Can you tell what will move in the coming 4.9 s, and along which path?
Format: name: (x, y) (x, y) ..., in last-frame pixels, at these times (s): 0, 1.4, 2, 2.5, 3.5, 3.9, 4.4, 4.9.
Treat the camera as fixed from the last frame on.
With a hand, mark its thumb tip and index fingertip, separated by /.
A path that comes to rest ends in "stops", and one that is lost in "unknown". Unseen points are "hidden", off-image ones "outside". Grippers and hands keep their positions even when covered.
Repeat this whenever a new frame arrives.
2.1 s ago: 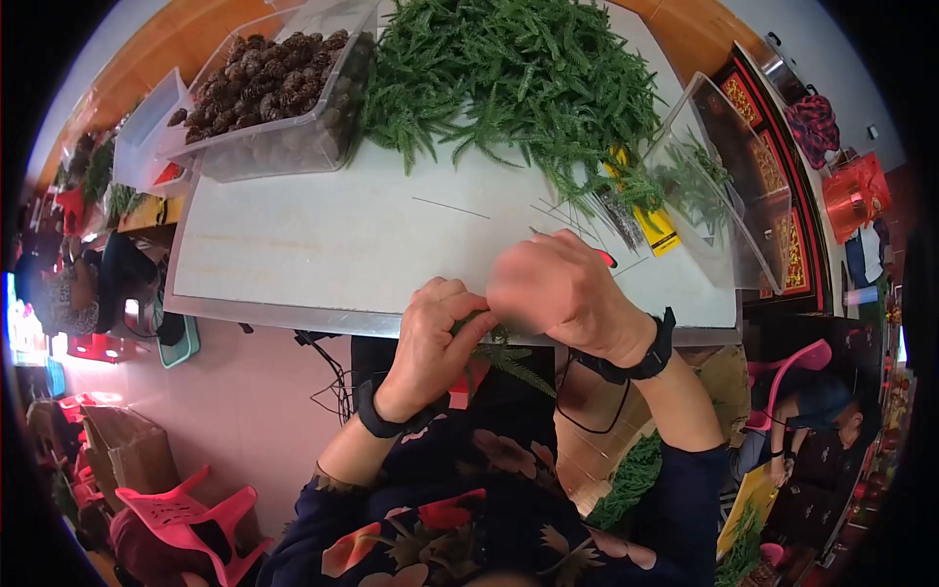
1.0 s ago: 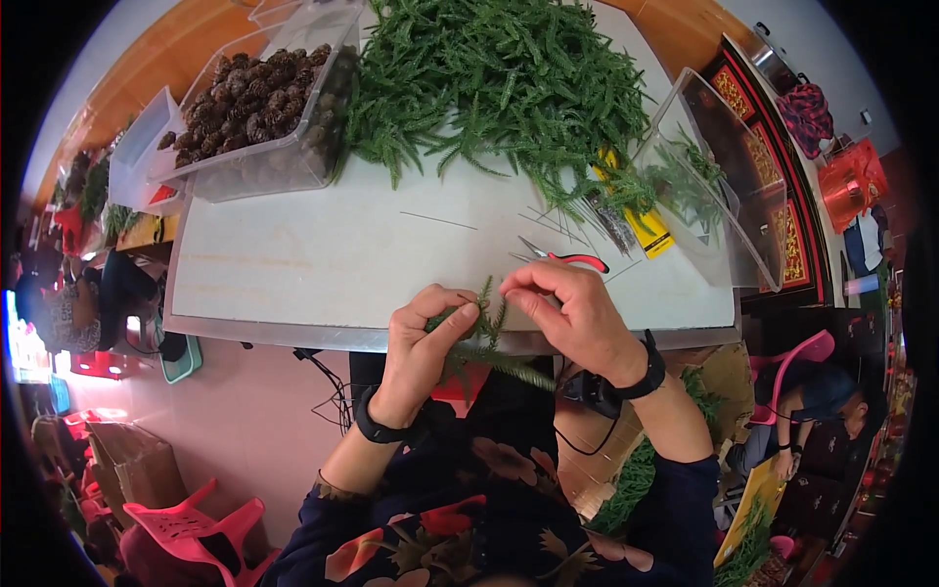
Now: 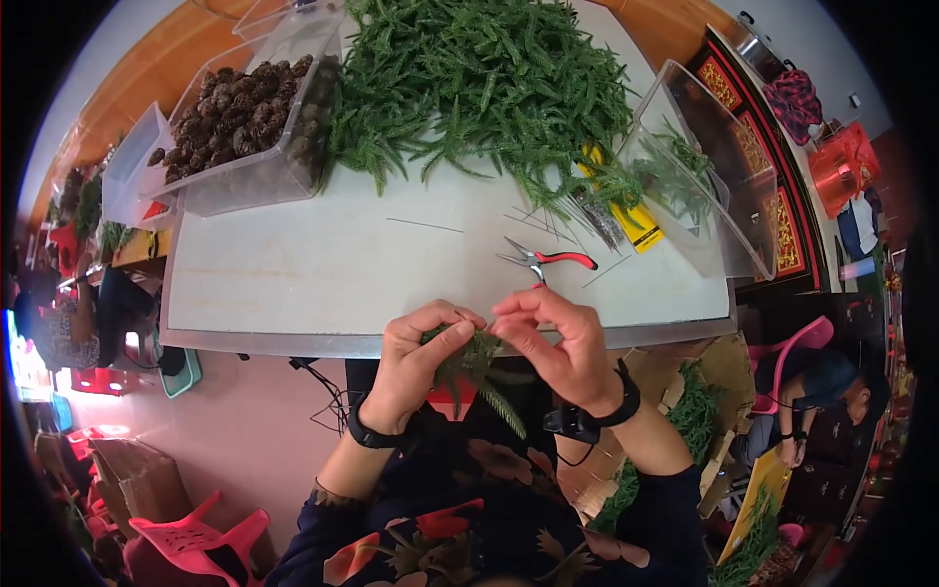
red-handled needle-nose pliers: (537, 260) (510, 348) (506, 367) (504, 368) (505, 326) (495, 340) (503, 332) (504, 336)
green sprig with a pine cone: (469, 357) (461, 420) (444, 438) (447, 427) (451, 371) (434, 401) (456, 367) (440, 397)
left hand: (468, 328)/(475, 331) (472, 386)/(480, 391) (465, 403)/(466, 425) (460, 393)/(467, 408) (448, 331)/(451, 335) (449, 353)/(455, 367) (456, 333)/(456, 333) (453, 353)/(459, 347)
right hand: (500, 333)/(501, 317) (535, 352)/(501, 328) (520, 357)/(489, 338) (527, 372)/(502, 347) (531, 344)/(506, 307) (515, 344)/(485, 314) (523, 358)/(519, 329) (522, 337)/(503, 308)

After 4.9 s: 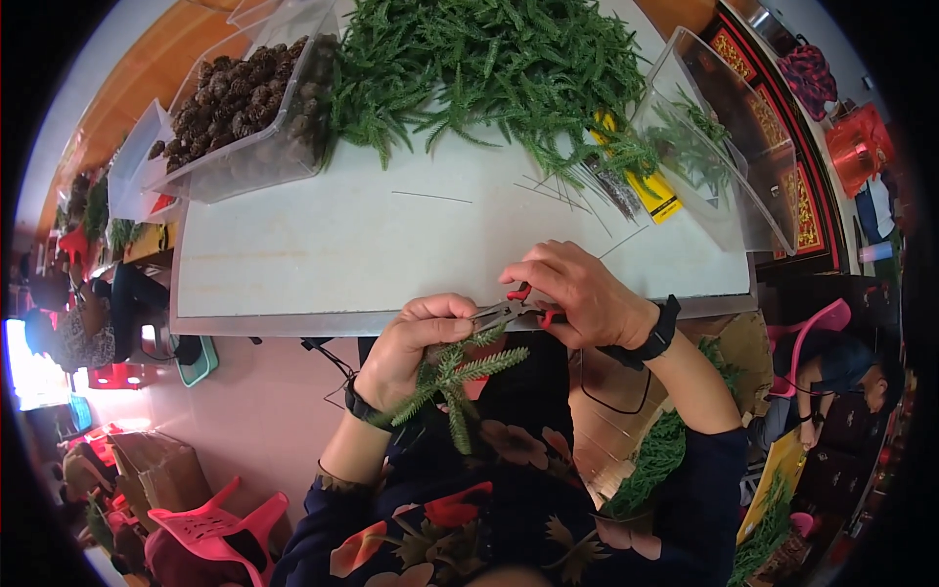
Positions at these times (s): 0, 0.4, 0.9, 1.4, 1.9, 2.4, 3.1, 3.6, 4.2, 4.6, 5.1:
red-handled needle-nose pliers: (516, 308) (516, 304) (527, 282) (513, 298) (517, 295) (519, 279) (532, 308) (530, 310) (522, 308) (525, 312) (530, 312)
green sprig with a pine cone: (450, 373) (452, 363) (466, 329) (473, 327) (472, 329) (477, 333) (488, 335) (487, 335) (482, 338) (487, 336) (486, 360)
left hand: (464, 327)/(469, 320) (461, 323)/(467, 316) (454, 289)/(452, 288) (448, 287)/(457, 286) (459, 298)/(464, 292) (470, 296)/(474, 296) (473, 310)/(469, 307) (475, 308)/(472, 305) (471, 307)/(472, 305) (478, 309)/(480, 304) (471, 314)/(491, 318)
right hand: (537, 309)/(515, 279) (537, 318)/(524, 292) (535, 310)/(544, 298) (533, 323)/(546, 300) (540, 323)/(548, 296) (582, 272)/(578, 254) (539, 345)/(534, 315) (540, 353)/(528, 311) (539, 345)/(551, 317) (539, 349)/(559, 324) (550, 338)/(551, 301)

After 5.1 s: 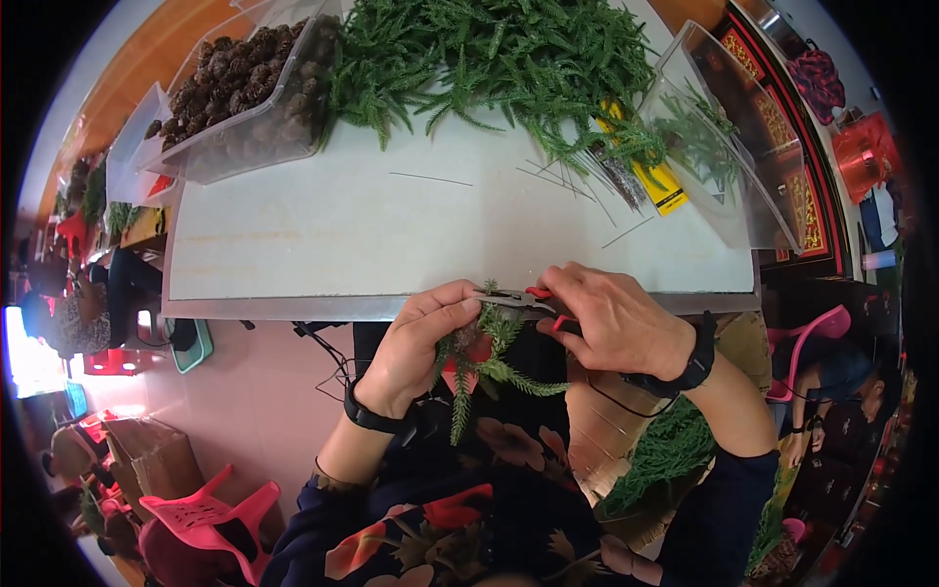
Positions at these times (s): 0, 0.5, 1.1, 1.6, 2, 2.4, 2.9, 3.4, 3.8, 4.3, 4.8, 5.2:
red-handled needle-nose pliers: (530, 301) (531, 298) (535, 303) (534, 308) (552, 273) (531, 187) (505, 127) (505, 148) (499, 148) (501, 150) (507, 157) (509, 155)
green sprig with a pine cone: (483, 349) (488, 340) (479, 356) (470, 363) (480, 312) (481, 205) (467, 152) (468, 168) (463, 169) (462, 169) (456, 179) (464, 181)
left hand: (468, 300)/(489, 305) (476, 298)/(489, 302) (471, 305)/(485, 314) (478, 309)/(493, 320) (460, 288)/(466, 291) (475, 169)/(476, 170) (461, 120)/(466, 129) (459, 135)/(468, 140) (456, 133)/(467, 142) (459, 139)/(471, 150) (458, 153)/(471, 148) (469, 154)/(483, 152)
right hand: (550, 329)/(553, 289) (544, 334)/(540, 290) (553, 326)/(534, 281) (556, 334)/(543, 297) (553, 314)/(554, 279) (542, 219)/(545, 180) (521, 149)/(512, 111) (510, 173)/(505, 138) (505, 182)/(503, 154) (513, 180)/(512, 151) (522, 169)/(521, 141) (519, 171)/(520, 149)

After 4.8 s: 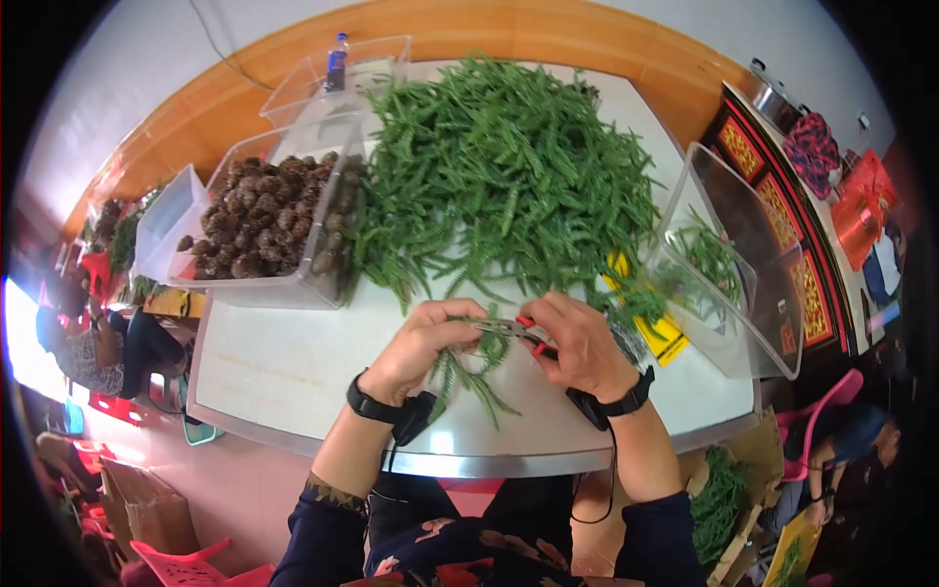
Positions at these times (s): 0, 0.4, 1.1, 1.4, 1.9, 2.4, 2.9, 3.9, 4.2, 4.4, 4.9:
red-handled needle-nose pliers: (518, 329) (519, 327) (537, 299) (531, 294) (519, 316) (515, 327) (520, 314) (523, 322) (558, 312) (533, 342) (541, 345)
green sprig with a pine cone: (471, 357) (477, 358) (486, 314) (486, 314) (477, 336) (471, 356) (470, 343) (460, 352) (470, 330) (466, 325) (455, 437)
left hand: (473, 329)/(486, 323) (484, 330)/(496, 327) (380, 135)/(351, 108) (399, 154)/(377, 127) (468, 296)/(481, 304) (470, 322)/(480, 316) (464, 307)/(473, 304) (476, 314)/(487, 317) (465, 291)/(475, 288) (465, 292)/(475, 289) (447, 419)/(450, 412)
right hand: (532, 338)/(531, 316) (529, 342)/(530, 322) (536, 320)/(544, 306) (532, 315)/(543, 301) (528, 335)/(532, 310) (539, 346)/(528, 315) (528, 340)/(528, 310) (545, 346)/(542, 319) (540, 343)/(560, 314) (530, 368)/(557, 338) (535, 370)/(556, 337)

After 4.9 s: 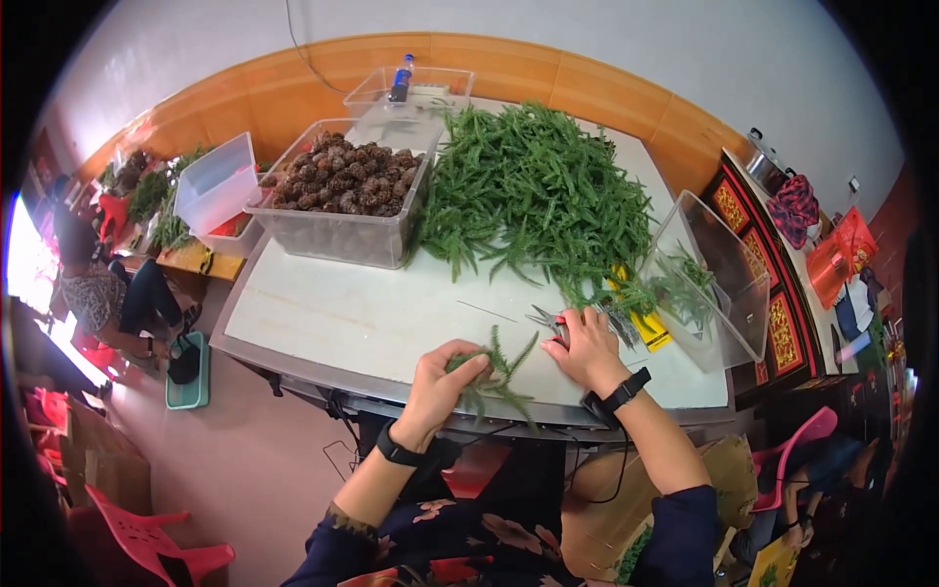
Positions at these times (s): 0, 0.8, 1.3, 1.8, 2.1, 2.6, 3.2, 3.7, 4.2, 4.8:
green sprig with a pine cone: (489, 379) (535, 343) hidden hidden hidden hidden (709, 266) stops
left hand: (484, 361)/(486, 358) (448, 371)/(439, 365) (411, 347)/(406, 350) (418, 345)/(412, 350) (419, 346)/(413, 349) (421, 342)/(415, 346) (416, 345)/(410, 350) (421, 345)/(400, 366) (427, 342)/(408, 361) (432, 343)/(418, 360)
right hand: (548, 346)/(567, 322) (563, 340)/(562, 347) (657, 344)/(646, 350) (608, 368)/(603, 375) (609, 365)/(606, 369) (580, 169)/(575, 139) (497, 186)/(508, 147) (461, 163)/(471, 126) (445, 161)/(443, 145) (404, 174)/(399, 164)

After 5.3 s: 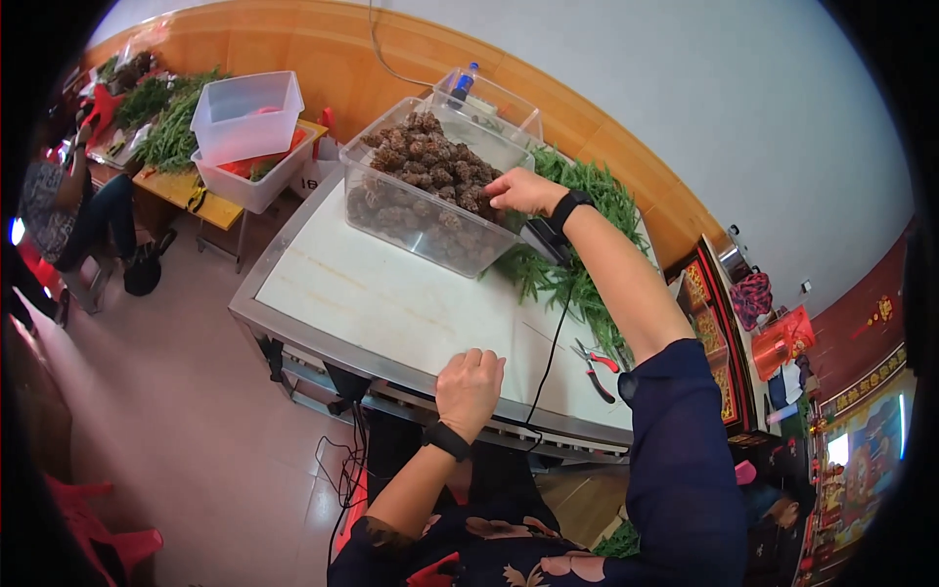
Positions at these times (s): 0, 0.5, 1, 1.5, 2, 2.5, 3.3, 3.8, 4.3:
small pine cone on a wire: hidden hidden (517, 201) (580, 343) (591, 356) (599, 356) (564, 357) (575, 340) (585, 326)
left hand: (501, 361)/(488, 370) (501, 362)/(488, 373) (497, 366)/(484, 377) (538, 373)/(523, 353) (596, 342)/(587, 332) (603, 346)/(589, 325) (569, 365)/(561, 342) (601, 320)/(594, 317) (591, 299)/(585, 288)
right hand: (491, 208)/(483, 196) (498, 186)/(489, 178) (549, 182)/(543, 180) (601, 318)/(593, 300) (615, 335)/(608, 324) (608, 339)/(599, 335) (575, 351)/(569, 350) (605, 315)/(601, 315) (601, 314)/(596, 316)

